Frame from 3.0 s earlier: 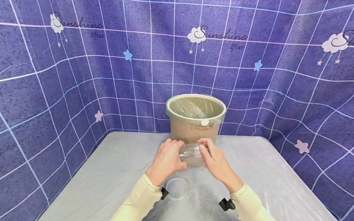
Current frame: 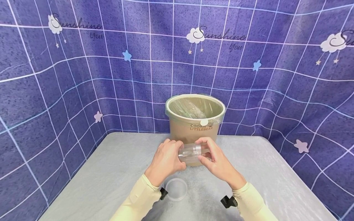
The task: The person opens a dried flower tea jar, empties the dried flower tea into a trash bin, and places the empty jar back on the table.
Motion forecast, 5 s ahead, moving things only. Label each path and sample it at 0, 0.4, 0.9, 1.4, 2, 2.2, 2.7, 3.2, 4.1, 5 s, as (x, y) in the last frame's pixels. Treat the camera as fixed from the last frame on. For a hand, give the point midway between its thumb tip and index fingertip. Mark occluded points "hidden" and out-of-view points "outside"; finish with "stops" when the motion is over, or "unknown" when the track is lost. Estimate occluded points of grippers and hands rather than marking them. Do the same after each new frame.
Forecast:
clear round screw lid: (199, 152) (199, 152) (200, 152) (200, 151) (208, 150) (213, 151) (222, 163) (225, 175) (228, 189) (230, 191)
right hand: (194, 151) (194, 151) (196, 151) (196, 151) (204, 149) (209, 152) (218, 163) (220, 176) (226, 190) (226, 192)

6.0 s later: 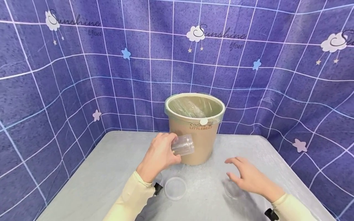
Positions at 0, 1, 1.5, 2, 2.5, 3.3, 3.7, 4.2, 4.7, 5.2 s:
clear plastic tea jar: (181, 145) (179, 128) (177, 116) (177, 108) (179, 101) (180, 90) (181, 89) (182, 91) stops
left hand: (173, 150) (170, 133) (167, 122) (167, 115) (168, 108) (169, 94) (171, 92) (171, 94) (171, 92) (173, 90)
right hand: (222, 168) (210, 116) (205, 119) (206, 120) stops

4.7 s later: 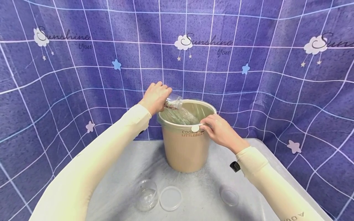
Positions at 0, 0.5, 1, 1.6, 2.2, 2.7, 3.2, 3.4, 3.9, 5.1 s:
clear plastic tea jar: (171, 100) (172, 101) (173, 101) (175, 105) (177, 108) (177, 108) (176, 107) (176, 107) (175, 105) (170, 97)
left hand: (161, 100) (163, 97) (165, 96) (172, 101) (175, 105) (174, 103) (173, 103) (172, 103) (170, 100) (161, 97)

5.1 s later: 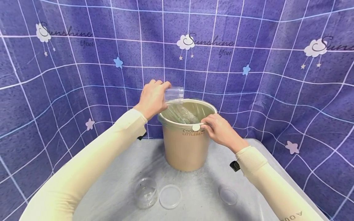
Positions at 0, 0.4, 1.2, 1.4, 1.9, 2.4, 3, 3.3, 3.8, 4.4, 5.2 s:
clear plastic tea jar: (172, 96) (170, 96) (169, 108) (170, 116) (175, 134) (188, 152) (199, 166) (201, 169) (203, 173) (204, 178) (204, 185)
left hand: (163, 96) (161, 99) (166, 115) (167, 123) (173, 142) (186, 158) (198, 172) (201, 176) (203, 180) (206, 185) (207, 191)
right hand: (198, 126) (198, 126) (198, 126) (198, 126) (197, 126) (197, 125) (203, 125) (208, 128) (210, 135) (214, 144) (220, 150)

